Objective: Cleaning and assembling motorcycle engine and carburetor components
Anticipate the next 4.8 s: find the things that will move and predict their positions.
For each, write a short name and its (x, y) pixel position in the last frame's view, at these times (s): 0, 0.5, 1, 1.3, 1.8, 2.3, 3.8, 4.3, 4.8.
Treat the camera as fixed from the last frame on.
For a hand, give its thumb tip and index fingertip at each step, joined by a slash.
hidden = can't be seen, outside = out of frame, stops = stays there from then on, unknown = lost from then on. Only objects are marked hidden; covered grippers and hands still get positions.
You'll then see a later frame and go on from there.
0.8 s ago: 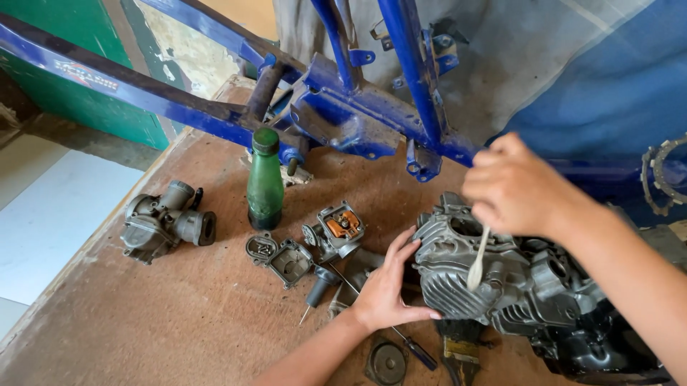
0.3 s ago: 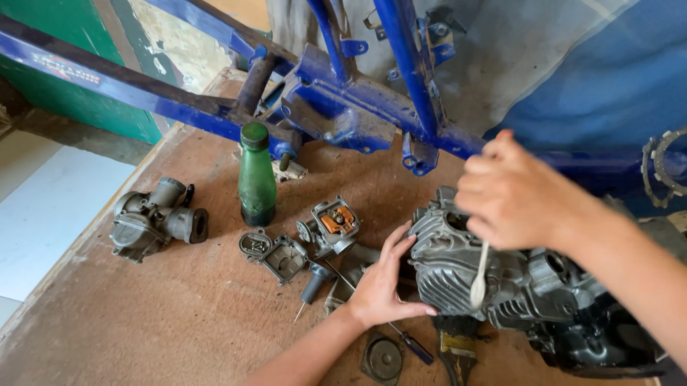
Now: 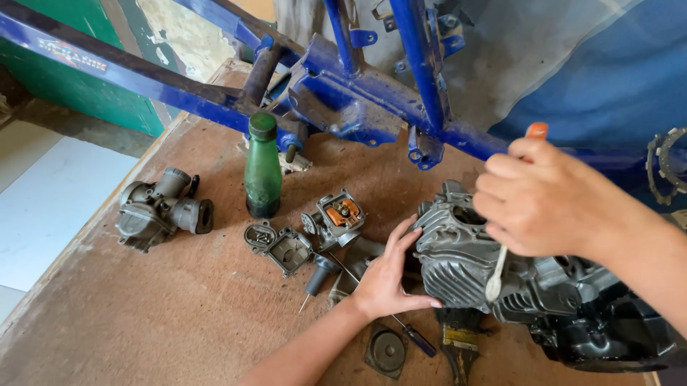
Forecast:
white toothbrush with orange handle: (506, 241) (499, 231) (491, 220) (486, 202) (470, 205) (462, 214) (446, 228) (476, 251) (510, 273)
right hand: (476, 201)/(488, 201) (474, 184)/(479, 185) (474, 177)/(486, 186) (479, 164)/(487, 172) (463, 175)/(475, 179) (444, 180)/(458, 181) (429, 201)/(446, 195) (468, 228)/(515, 212) (525, 287)/(539, 278)

